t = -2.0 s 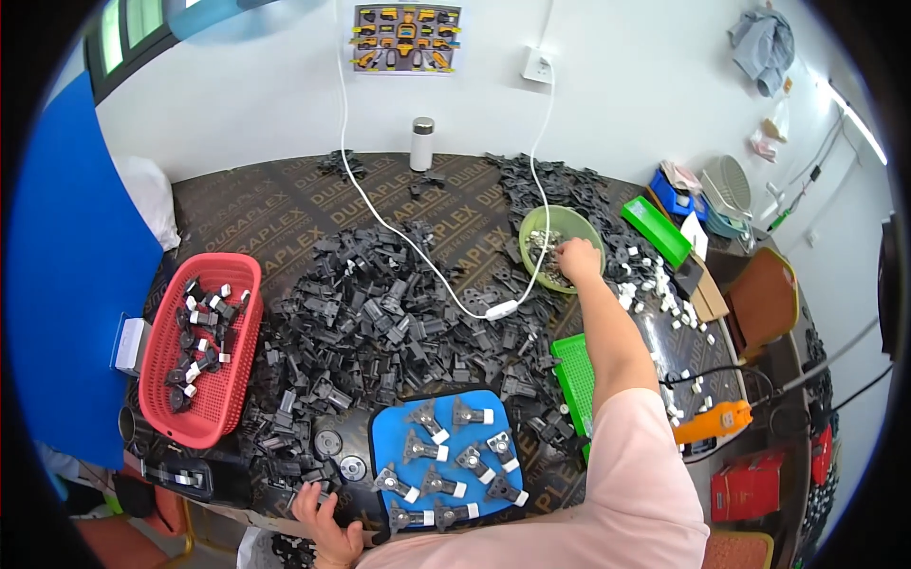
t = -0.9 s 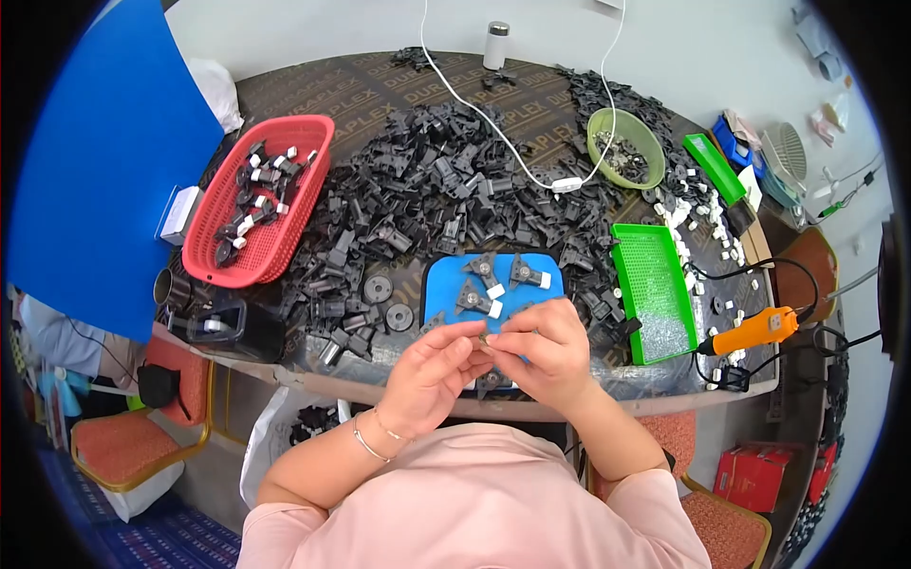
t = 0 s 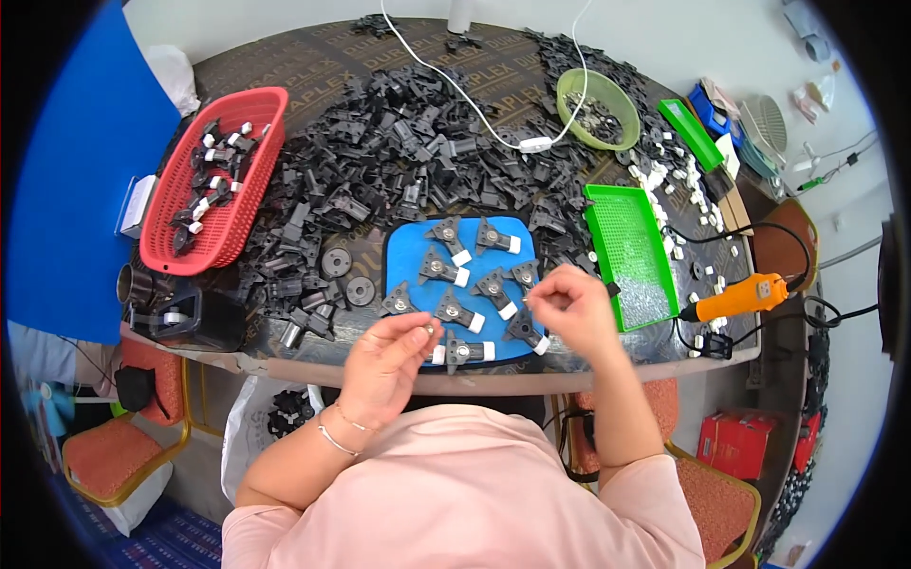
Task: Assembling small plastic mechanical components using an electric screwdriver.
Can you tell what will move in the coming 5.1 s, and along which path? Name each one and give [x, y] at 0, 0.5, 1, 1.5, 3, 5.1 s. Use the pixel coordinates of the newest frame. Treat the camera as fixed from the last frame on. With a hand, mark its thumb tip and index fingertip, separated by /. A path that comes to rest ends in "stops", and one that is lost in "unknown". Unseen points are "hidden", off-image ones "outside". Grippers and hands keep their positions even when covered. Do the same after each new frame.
small metal spring: [527, 300] [526, 327] [525, 327] [524, 327] hidden hidden
small metal spring: [430, 329] [413, 317] [442, 326] hidden hidden hidden
left hand: [421, 333]/[426, 318] [402, 323]/[405, 306] [431, 330]/[434, 314] [403, 332]/[411, 327] [371, 301]/[373, 262] [337, 368]/[330, 357]
right hand: [533, 303]/[534, 300] [533, 330]/[539, 323] [494, 351]/[495, 325] [563, 170]/[566, 170] [453, 320]/[454, 302] [359, 278]/[346, 245]

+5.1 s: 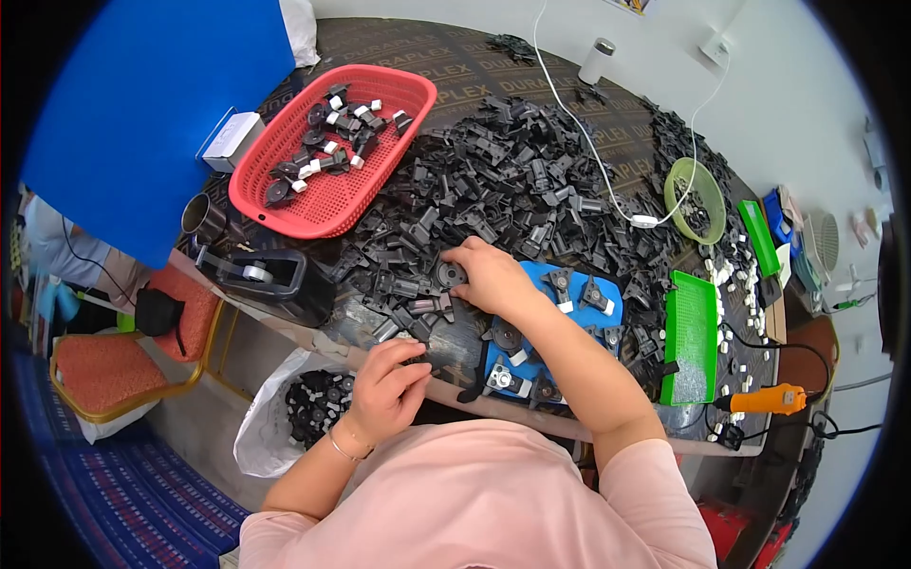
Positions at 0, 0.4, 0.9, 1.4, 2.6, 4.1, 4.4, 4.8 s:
orange electric screwdriver with black cord: [764, 401] [764, 401] [764, 401] [764, 401] [764, 401] [770, 393] [756, 388] [748, 389]
black round plastic disc: [450, 275] [460, 348] [546, 321] [541, 310] stops
left hand: [424, 376]/[426, 366] [448, 348]/[442, 329] [499, 377]/[491, 331] [473, 368]/[470, 337] [505, 342]/[509, 314] [488, 358]/[495, 344] [488, 360]/[492, 346] [484, 355]/[487, 339]
right hand: [455, 293]/[450, 258] [449, 363]/[471, 317] [537, 342]/[549, 305] [536, 326]/[542, 292] [749, 406]/[777, 418] unknown

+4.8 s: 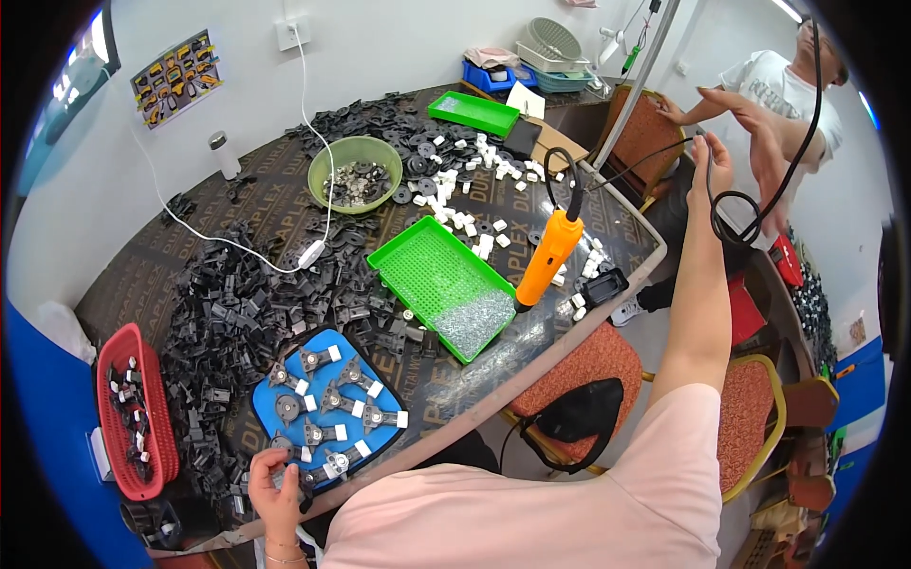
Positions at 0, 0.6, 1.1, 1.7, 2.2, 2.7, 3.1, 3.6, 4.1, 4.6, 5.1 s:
black round plastic disc: hidden hidden hidden hidden [500, 229] [514, 227] [555, 362] [336, 463] [343, 404] [350, 393] [334, 399]
left hand: [295, 469]/[285, 458] [296, 470]/[287, 461] [289, 477]/[280, 469] [289, 476]/[279, 468] [287, 476]/[279, 469] [288, 478]/[279, 468] [327, 485]/[321, 469] [310, 454]/[337, 435] [277, 454]/[319, 435] [250, 467]/[277, 450] [312, 442]/[312, 425]
right hand: [698, 136]/[706, 135] [580, 216]/[588, 226] [595, 223]/[600, 217] [504, 224]/[495, 209] [496, 241]/[494, 228] [507, 242]/[514, 227] [555, 366]/[564, 358] [357, 478]/[330, 443] [360, 420]/[331, 395] [366, 401]/[340, 377] [350, 403]/[342, 389]

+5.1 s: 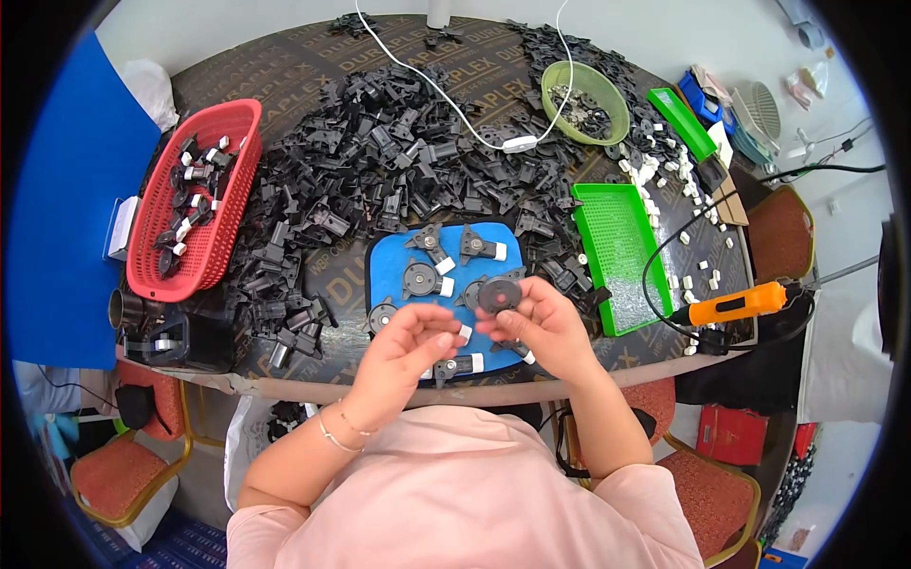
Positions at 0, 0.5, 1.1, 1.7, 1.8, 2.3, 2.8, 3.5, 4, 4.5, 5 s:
black round plastic disc: [500, 296] [493, 333] [514, 287] stops
left hand: [444, 334]/[449, 315] [473, 360]/[486, 337] [457, 350]/[470, 338] [453, 353]/[461, 342] [454, 353]/[460, 342] [428, 352]/[436, 343] [401, 344]/[407, 335] [393, 318]/[399, 306] [406, 326]/[410, 316] [428, 352]/[429, 342] [431, 374]/[433, 364]
right hand: [504, 313]/[502, 295] [495, 366]/[493, 306] [524, 307]/[512, 269] [519, 307]/[514, 269] [518, 307]/[513, 268] [645, 214]/[650, 201] [663, 188]/[671, 178] [637, 127]/[637, 117] [637, 142]/[643, 147] [602, 244]/[603, 245] [576, 303]/[576, 278]

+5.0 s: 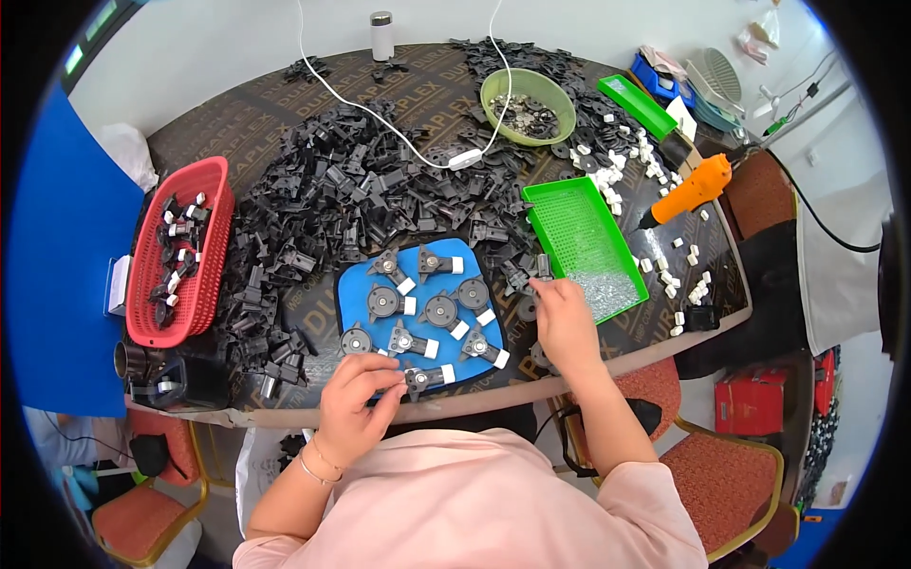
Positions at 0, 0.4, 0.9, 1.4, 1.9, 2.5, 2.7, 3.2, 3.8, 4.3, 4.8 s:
black round plastic disc: hidden [443, 340] [438, 264] stops
black round plastic disc: hidden hidden [533, 357] [536, 355] [540, 354] [486, 336] [486, 341] [480, 348] stops
black round plastic disc: hidden hidden hidden hidden hidden hidden hidden hidden [559, 359] [544, 359] [525, 354]
left hand: [400, 387]/[398, 378] [433, 342]/[432, 331] [402, 325]/[392, 299] [370, 330]/[363, 307] [378, 332]/[373, 313] [382, 353]/[379, 332] [366, 356]/[361, 336] [373, 360]/[368, 340] [387, 358]/[385, 337] [386, 370]/[384, 350] [362, 376]/[358, 355]
right hand: [539, 303]/[535, 279] [455, 344]/[459, 321] [442, 284]/[444, 251] [442, 285]/[438, 253] [549, 368]/[536, 334] [501, 358]/[490, 319] [500, 361]/[485, 327] [493, 366]/[479, 333] [561, 378]/[566, 344] [542, 383]/[550, 345] [523, 374]/[529, 333]

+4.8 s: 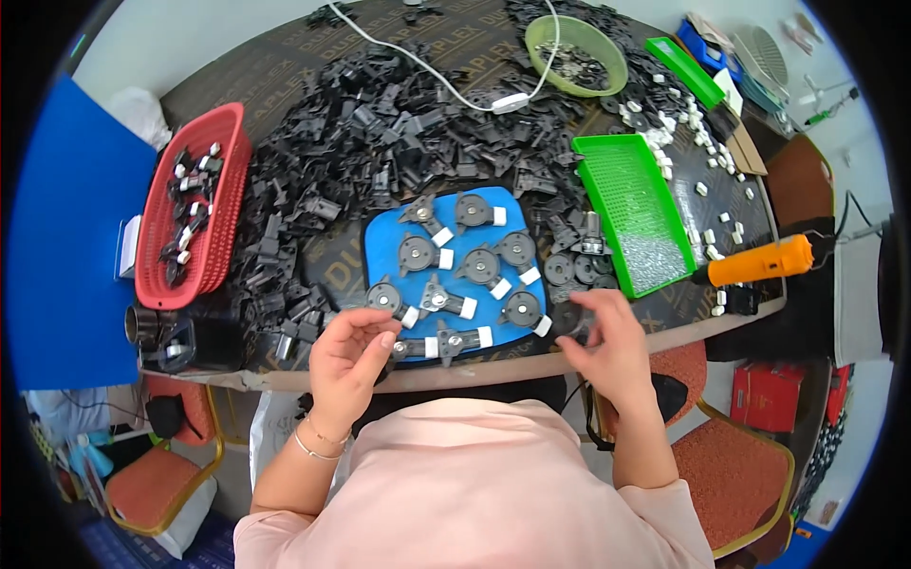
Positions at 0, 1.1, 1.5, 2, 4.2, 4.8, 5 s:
black round plastic disc: [572, 321] [455, 341] stops
black round plastic disc: [607, 292] [607, 292] [608, 291] [602, 298] [441, 290] [437, 291] [434, 293]
right hand: [567, 343]/[577, 298] [611, 317]/[629, 292] [596, 309]/[613, 295] [600, 323]/[611, 284] [451, 314]/[452, 274] [460, 310]/[459, 272] [558, 290]/[563, 257]

